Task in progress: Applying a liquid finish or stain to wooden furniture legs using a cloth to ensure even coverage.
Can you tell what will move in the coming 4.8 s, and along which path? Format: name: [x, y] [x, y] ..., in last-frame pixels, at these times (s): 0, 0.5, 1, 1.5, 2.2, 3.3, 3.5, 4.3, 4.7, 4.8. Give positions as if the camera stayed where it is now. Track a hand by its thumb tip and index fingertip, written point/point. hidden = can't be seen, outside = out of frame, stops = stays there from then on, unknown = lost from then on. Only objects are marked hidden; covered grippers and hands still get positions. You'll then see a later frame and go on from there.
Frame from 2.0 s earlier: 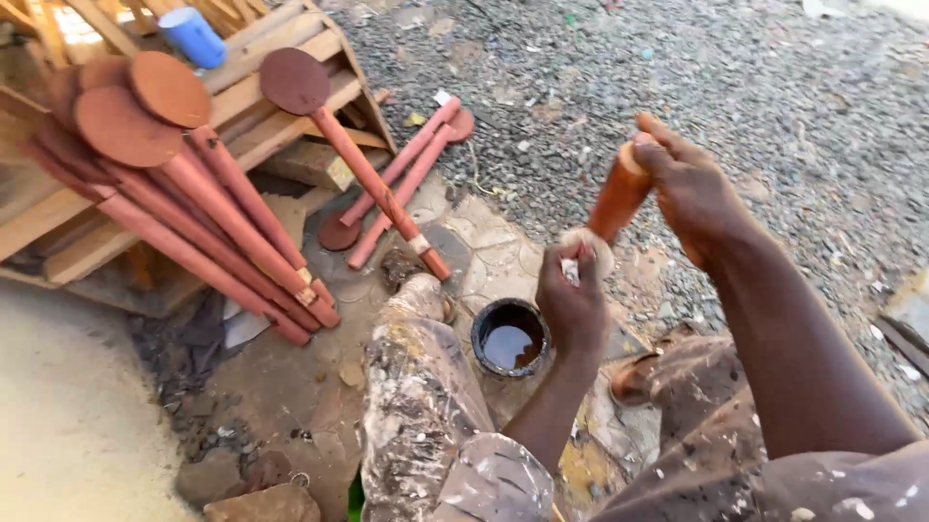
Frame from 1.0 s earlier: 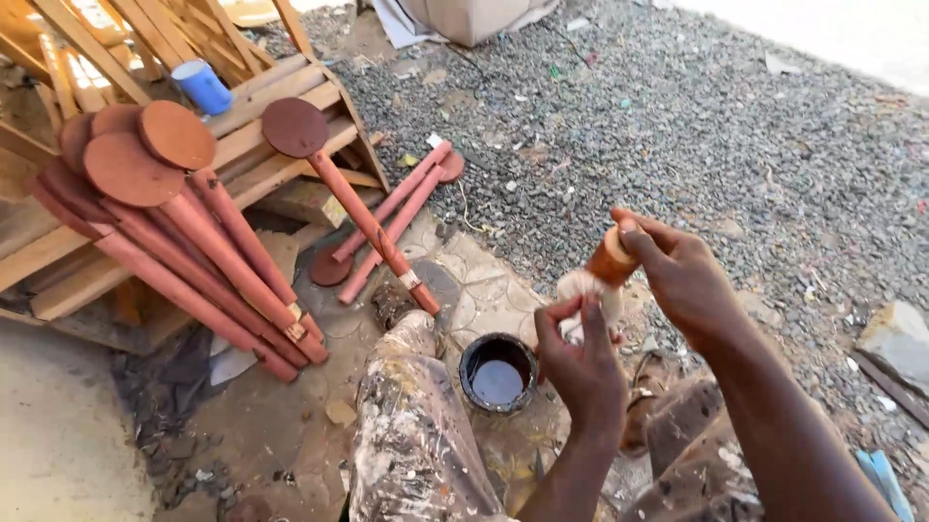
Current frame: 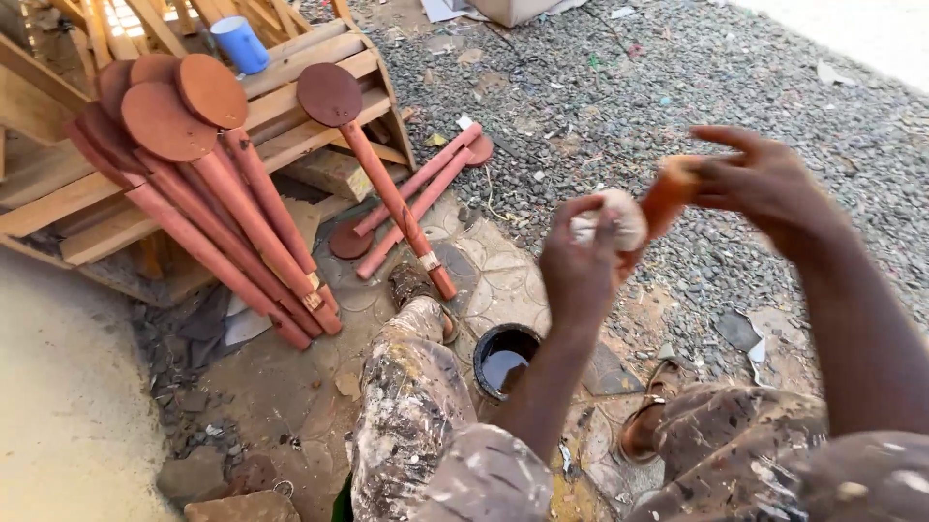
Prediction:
reddish wooden leg with round disc end: [653, 215] [767, 263] [655, 203] [629, 206] [632, 208] [621, 182] [620, 207] [603, 232] [608, 231] [609, 220]
wadded white cloth: [613, 222] [677, 265] [625, 188] [609, 171] [598, 182] [602, 205] [603, 244] [572, 206] [575, 222] [574, 251]
left hand: [611, 217]/[605, 200] [680, 260]/[674, 250] [627, 174]/[627, 174] [605, 155]/[600, 154] [590, 178]/[590, 171] [628, 203]/[622, 208] [617, 252]/[619, 254] [574, 196]/[565, 181] [574, 219]/[571, 212] [576, 246]/[575, 245]
right hand: [692, 165]/[692, 134] [897, 184]/[888, 171] [689, 164]/[692, 140] [639, 153]/[669, 137] [639, 159]/[645, 155] [628, 159]/[655, 159] [641, 163]/[667, 164] [616, 170]/[664, 160] [620, 169]/[669, 165] [629, 167]/[675, 163]

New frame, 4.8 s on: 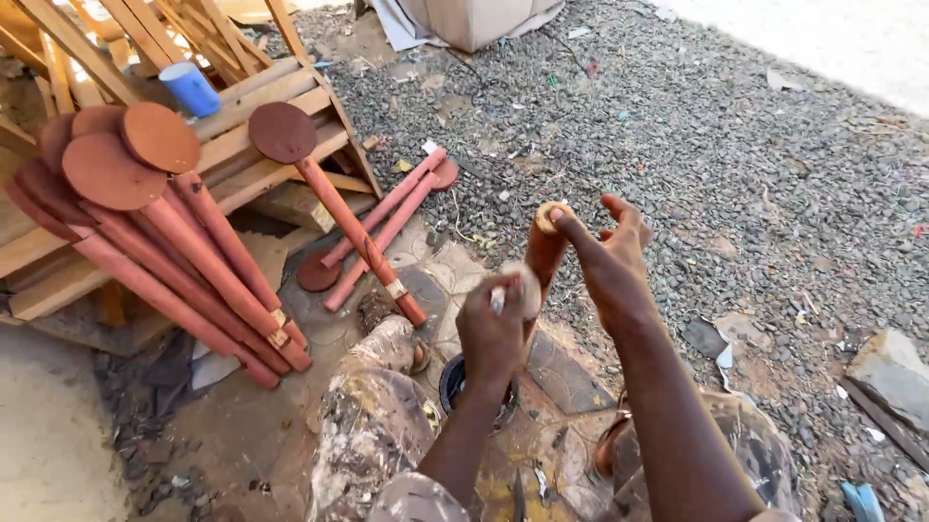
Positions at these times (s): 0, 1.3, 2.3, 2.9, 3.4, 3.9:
reddish wooden leg with round disc end: [541, 261] [552, 247] [585, 228] [568, 245] [587, 224] [579, 302]
wadded white cloth: [517, 291] [514, 261] [552, 216] [540, 283] [564, 255] [531, 389]
left hand: [517, 286]/[519, 284] [504, 253]/[502, 240] [549, 212]/[544, 206] [542, 280]/[540, 280] [569, 257]/[566, 248] [514, 348]/[529, 383]
right hand: [549, 212]/[602, 202] [546, 190]/[572, 190] [596, 194]/[596, 193] [596, 204]/[600, 202] [605, 199]/[608, 197] [639, 276]/[660, 238]

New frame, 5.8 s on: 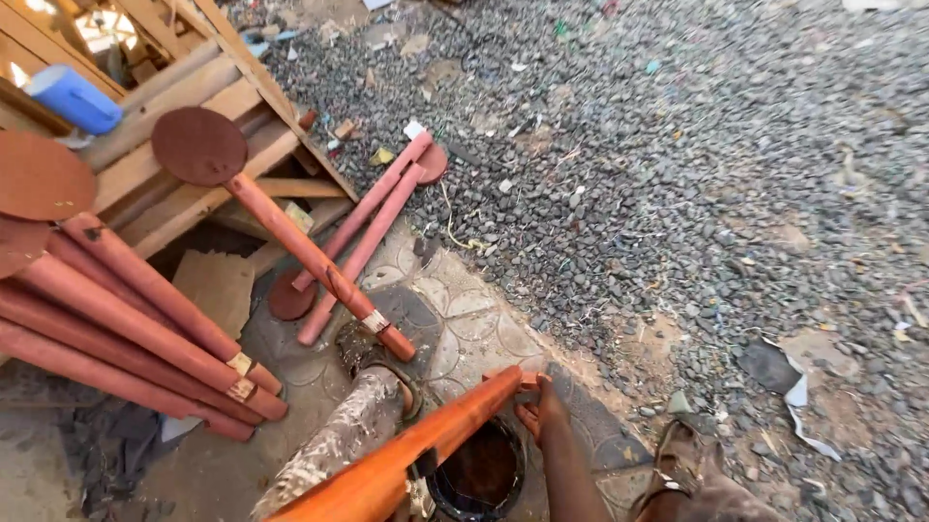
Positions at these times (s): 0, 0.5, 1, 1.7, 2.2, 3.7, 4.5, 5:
reddish wooden leg with round disc end: [428, 442] [448, 353] [508, 356] [675, 363] [690, 387] outside outside outside
wadded white cloth: hidden [342, 477] [529, 426] [502, 453] [494, 445] outside outside outside
right hand: [543, 377]/[534, 388] [640, 356]/[626, 310] unknown

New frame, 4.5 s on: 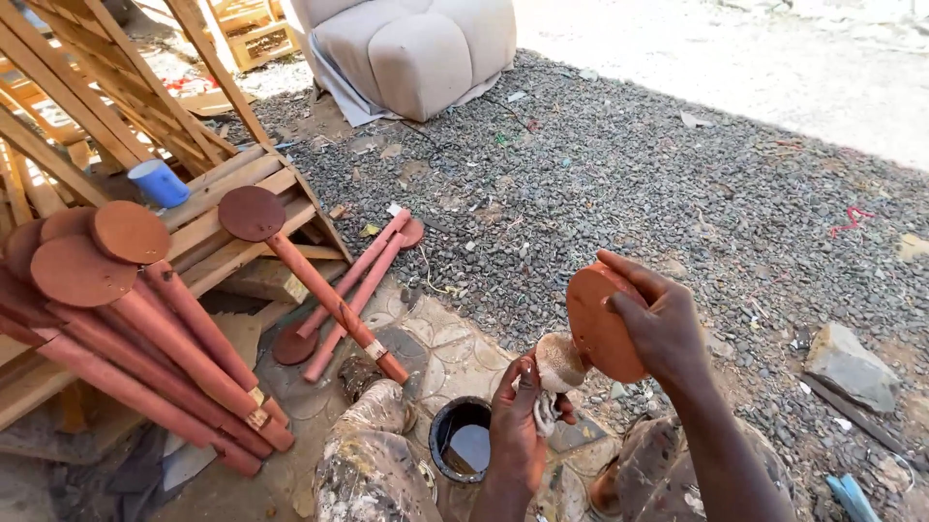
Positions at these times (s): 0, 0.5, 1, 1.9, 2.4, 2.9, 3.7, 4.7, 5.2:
reddish wooden leg with round disc end: [595, 341] [594, 341] [589, 324] [592, 341] [578, 356] [603, 350] [566, 354] [570, 329] [566, 298]
wadded white cloth: [556, 370] [562, 335] [569, 354] [562, 339] [536, 303] [576, 317] [533, 295] [469, 429] [472, 428]
left hand: [526, 364]/[542, 346] [560, 348]/[556, 337] [573, 364]/[572, 357] [567, 346]/[567, 345] [544, 309]/[543, 310] [579, 322]/[576, 317] [534, 300]/[535, 295] [468, 426]/[465, 423] [474, 434]/[467, 436]
right hand: [617, 302]/[607, 254] [601, 294]/[566, 270] [608, 286]/[576, 264] [605, 300]/[574, 267] [615, 303]/[580, 282] [619, 299]/[577, 279] [607, 303]/[572, 288] [630, 276]/[600, 267] [660, 244]/[616, 253]

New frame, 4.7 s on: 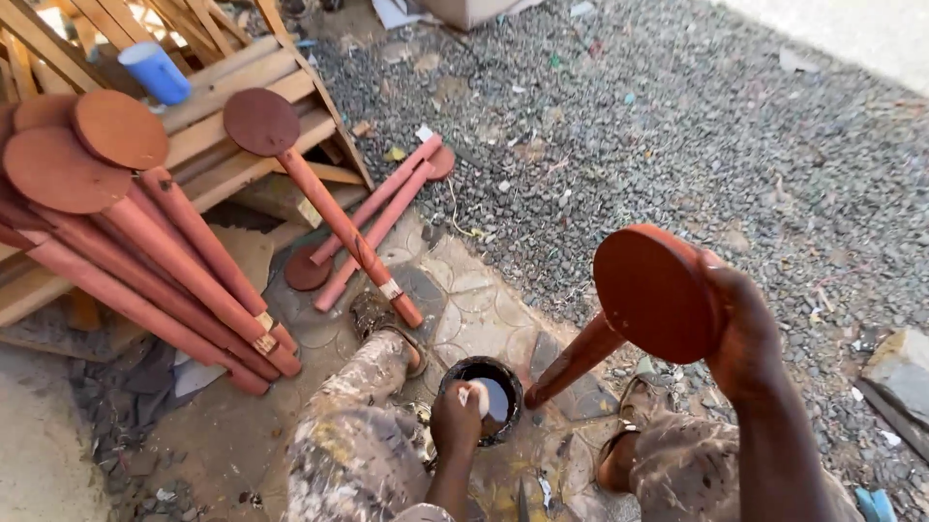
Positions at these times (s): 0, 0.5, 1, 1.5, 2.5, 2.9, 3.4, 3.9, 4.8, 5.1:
reddish wooden leg with round disc end: [617, 322] [618, 282] [624, 311] [572, 336] [563, 301] [579, 336] [559, 336] [593, 336] [607, 333] [602, 336]
wadded white cloth: [475, 397] [477, 389] [495, 416] [622, 271] [654, 379] [605, 238] [542, 230] [534, 269] [552, 263] [561, 320]
left hand: [474, 394]/[471, 390] [478, 396]/[470, 397] [489, 387]/[484, 398] [626, 283]/[636, 260] [651, 403]/[668, 396] [602, 256]/[601, 251] [555, 215]/[541, 211] [525, 239]/[528, 261] [542, 240]/[545, 254] [545, 298]/[550, 291]
right hand: [717, 270]/[669, 247] [767, 230]/[697, 232] [681, 259]/[656, 261] [569, 299]/[565, 293] [566, 306]/[561, 276] [570, 306]/[561, 285] [563, 306]/[552, 302] [623, 304]/[608, 296] [652, 302]/[644, 289] [651, 296]/[643, 282]

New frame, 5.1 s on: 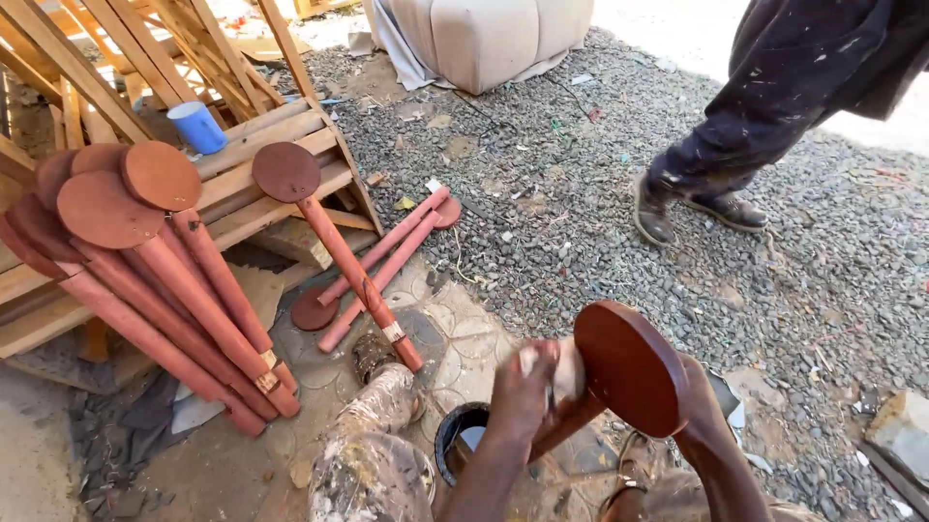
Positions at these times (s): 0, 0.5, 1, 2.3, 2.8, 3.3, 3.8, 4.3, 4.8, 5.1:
reddish wooden leg with round disc end: [602, 389] [623, 303] [596, 344] [593, 351] [594, 351] [589, 351] [589, 379] [605, 367] [589, 330] [607, 333]
wadded white cloth: [562, 371] [613, 357] [564, 381] [555, 394] [551, 391] [551, 404] [541, 432] [486, 429] [481, 443] [492, 469]
left hand: [546, 350]/[551, 342] [637, 382]/[626, 347] [581, 398]/[573, 380] [537, 392]/[554, 383] [539, 386]/[542, 376] [528, 389]/[541, 386] [550, 434]/[549, 429] [487, 422]/[482, 419] [476, 458]/[478, 457] [486, 441]/[476, 454]
right hand: [649, 351]/[641, 337] [599, 345]/[615, 333] [615, 321]/[615, 325] [618, 333]/[619, 332] [625, 333]/[628, 334] [619, 343]/[625, 342] [621, 346]/[624, 344] [653, 336]/[642, 330] [626, 311]/[623, 298] [645, 315]/[634, 313]

